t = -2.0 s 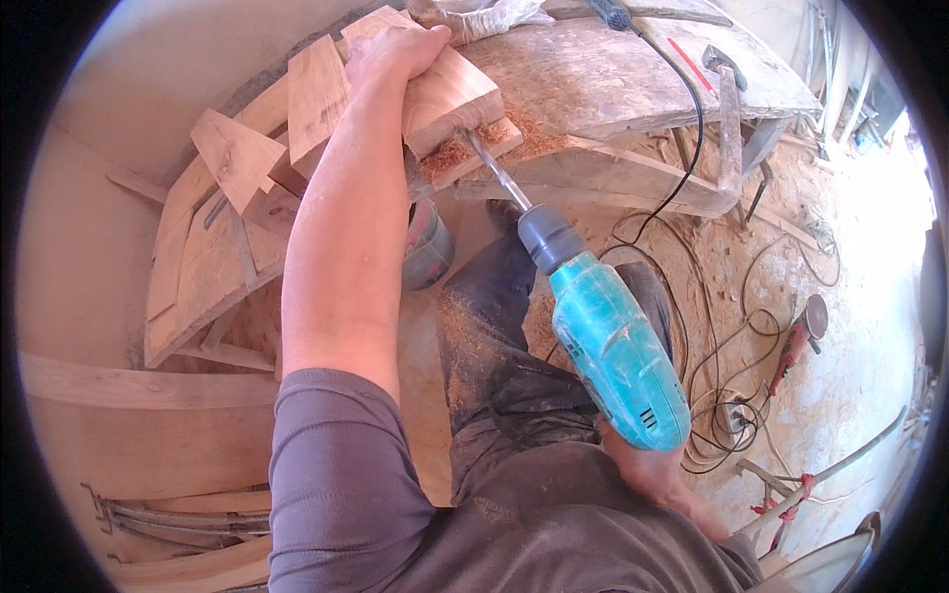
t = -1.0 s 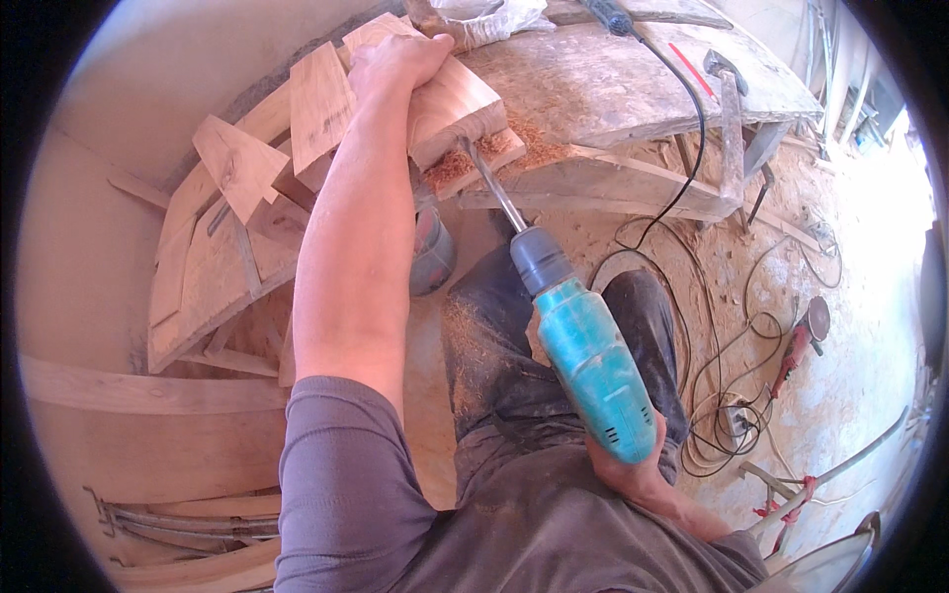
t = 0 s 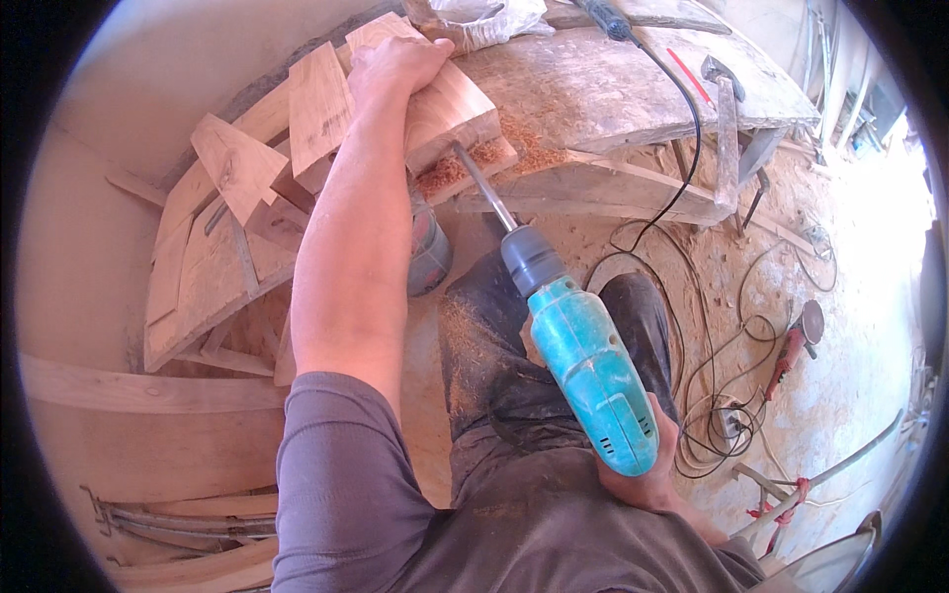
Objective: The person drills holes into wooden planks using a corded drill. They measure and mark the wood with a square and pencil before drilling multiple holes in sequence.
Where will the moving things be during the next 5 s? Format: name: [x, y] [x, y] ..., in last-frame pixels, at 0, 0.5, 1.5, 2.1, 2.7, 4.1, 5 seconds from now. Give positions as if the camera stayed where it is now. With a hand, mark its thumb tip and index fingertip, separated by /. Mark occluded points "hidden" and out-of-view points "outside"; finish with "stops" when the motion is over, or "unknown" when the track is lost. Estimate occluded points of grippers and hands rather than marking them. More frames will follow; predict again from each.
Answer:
teal corded drill: [574, 335] [574, 336] [583, 330] [584, 327] [582, 322] [596, 301] [608, 309]
right hand: [590, 431]/[614, 415] [589, 435]/[612, 416] [600, 435]/[622, 416] [600, 430]/[619, 407] [596, 424]/[617, 403] [587, 405]/[596, 337] [599, 442]/[596, 393]

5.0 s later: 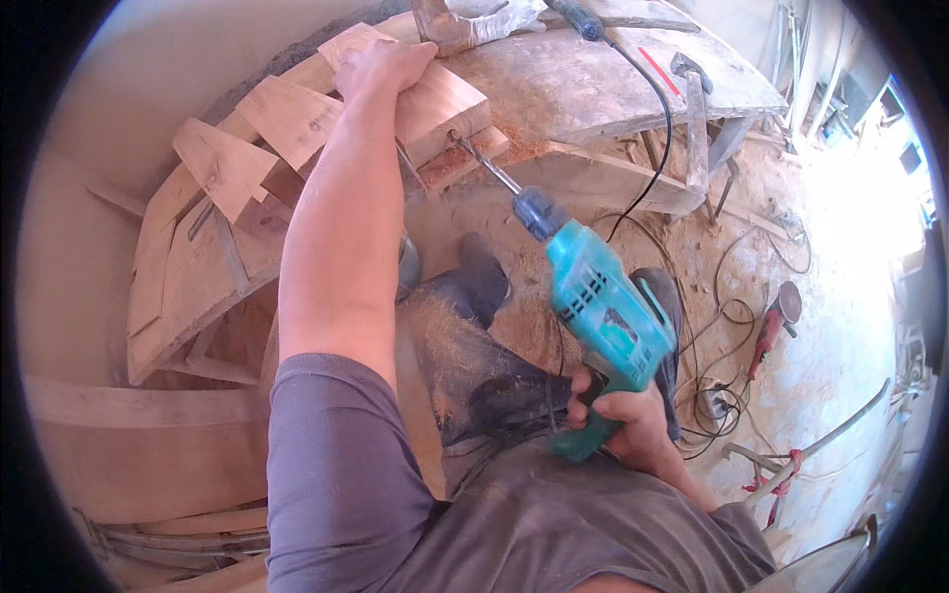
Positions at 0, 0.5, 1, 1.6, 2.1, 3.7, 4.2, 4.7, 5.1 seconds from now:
teal corded drill: [593, 285] [601, 297] [581, 318] [619, 316] [591, 309] [564, 297] [572, 317] [632, 288] [632, 268]
tapered wooden block: [421, 92] [417, 94] [414, 94] [416, 95] [414, 95] [416, 96] [413, 96] [398, 100] [400, 106]
right hand: [597, 413]/[589, 366] [592, 405]/[598, 367] [578, 406]/[580, 383] [604, 416]/[605, 379] [591, 416]/[590, 371] [571, 397]/[575, 377] [589, 405]/[578, 392] [606, 390]/[608, 351] [611, 362]/[616, 328]

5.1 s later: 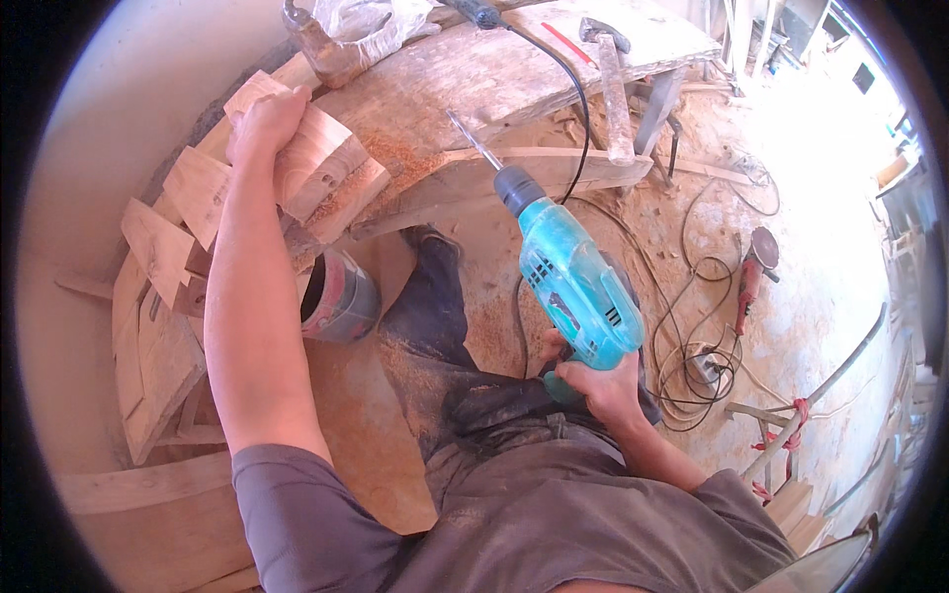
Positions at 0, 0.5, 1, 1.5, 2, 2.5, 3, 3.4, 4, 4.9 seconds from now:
teal corded drill: [566, 265] [523, 284] [509, 293] [494, 300] [479, 307] [483, 304] [554, 292] [550, 333] [530, 350] [490, 314]
left hand: [302, 91]/[276, 99] [301, 91]/[273, 101] [304, 90]/[275, 97] [299, 91]/[272, 96] [299, 89]/[268, 96] [290, 90]/[269, 95] [467, 275]/[478, 255] [467, 262]/[529, 268] [466, 264]/[504, 284] [247, 164]/[253, 157]
right hand: [562, 369]/[561, 332] [543, 368]/[545, 357] [537, 376]/[537, 360] [528, 382]/[529, 360] [524, 381]/[524, 363] [519, 382]/[520, 362] [551, 393]/[553, 362] [553, 424]/[551, 391] [541, 441]/[535, 409] [516, 416]/[520, 388]

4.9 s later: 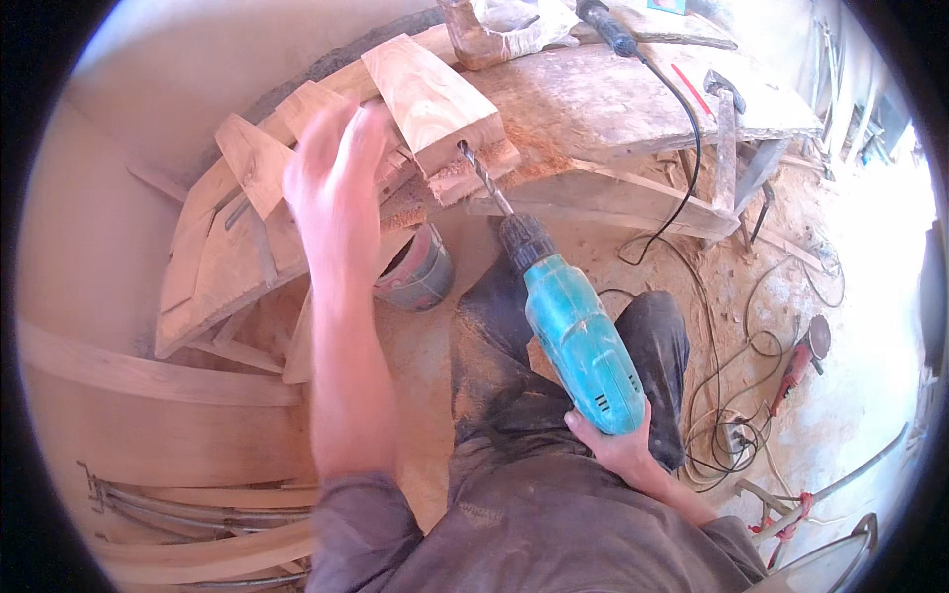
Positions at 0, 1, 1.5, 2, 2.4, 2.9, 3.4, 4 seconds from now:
teal corded drill: [572, 317] [611, 386] [559, 411] [543, 410] [557, 412] [550, 415] [574, 410] [572, 406]
left hand: [404, 108]/[401, 105] [565, 316]/[586, 282] [545, 343]/[552, 302] [539, 296]/[567, 283] [550, 301]/[578, 285] [550, 315]/[585, 314] [573, 346]/[605, 316] [582, 335]/[591, 317]
right hand: [567, 419]/[579, 394] [589, 455]/[591, 430] [578, 419]/[557, 374] [524, 417]/[526, 393] [527, 412]/[538, 393] [527, 429]/[537, 406] [550, 416]/[553, 405] [550, 408]/[559, 392]

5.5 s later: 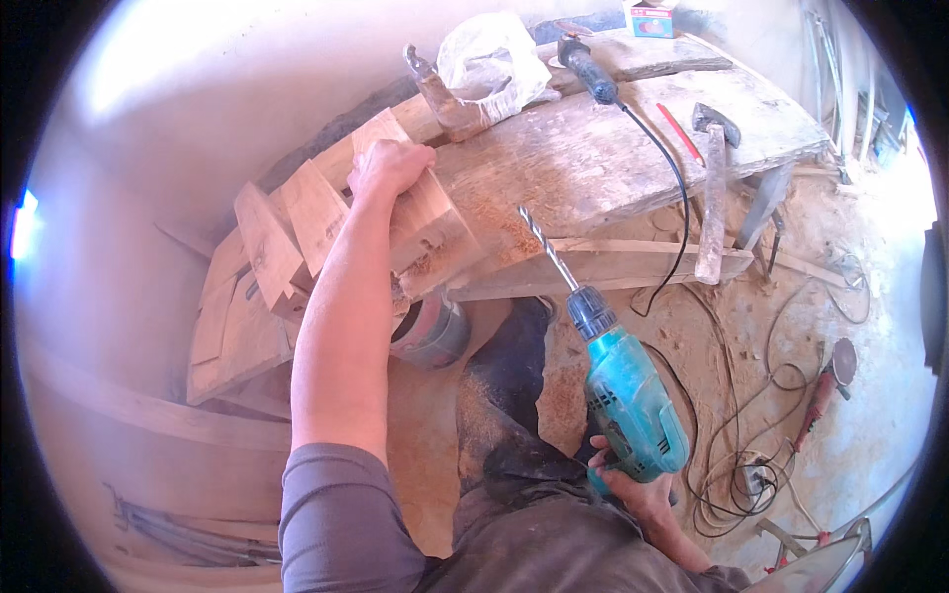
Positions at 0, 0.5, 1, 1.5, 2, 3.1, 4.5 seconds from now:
teal corded drill: [624, 380] [621, 371] [596, 411] [575, 409] [555, 383] [571, 371] [556, 369]
tapered wooden block: [411, 200] [434, 172] [444, 178] [450, 178] [427, 178] stops
left hand: [429, 156]/[405, 161] [450, 138]/[424, 139] [457, 140]/[435, 135] [457, 140]/[428, 140] [432, 136]/[405, 142] [429, 126]/[403, 135] [432, 129]/[411, 137]
right hand: [603, 470]/[609, 431] [601, 464]/[608, 429] [582, 498]/[586, 470] [561, 500]/[568, 484] [556, 456]/[562, 440] [557, 463]/[561, 431] [558, 463]/[562, 458]

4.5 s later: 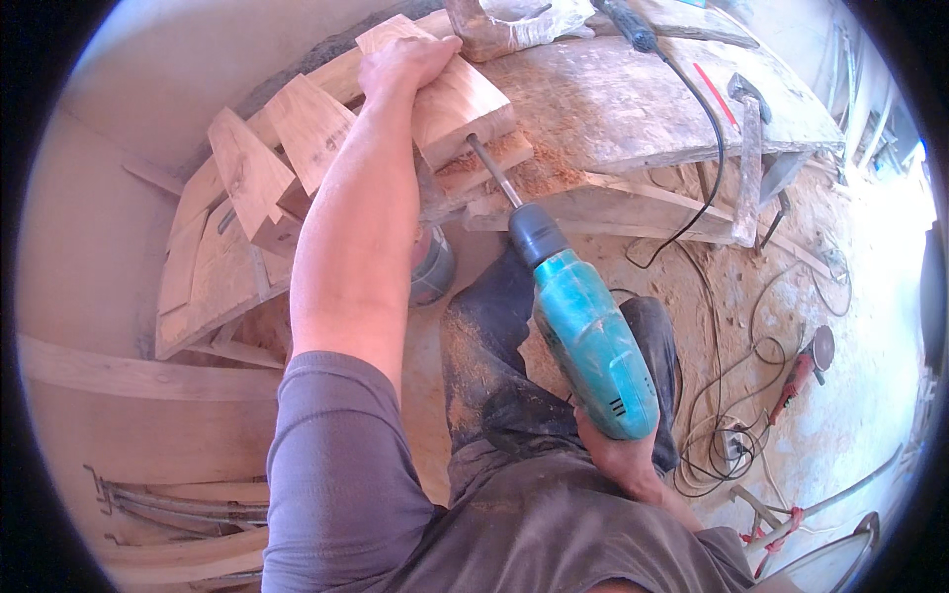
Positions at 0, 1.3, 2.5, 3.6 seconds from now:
teal corded drill: [581, 314] [600, 325] [680, 362] [650, 371]
left hand: [454, 43]/[424, 51] [454, 40]/[415, 43] [691, 326]/[696, 307] [640, 306]/[655, 320]
right hand: [580, 416]/[586, 412] [587, 426]/[588, 400] [641, 452]/[634, 409] [617, 454]/[606, 418]

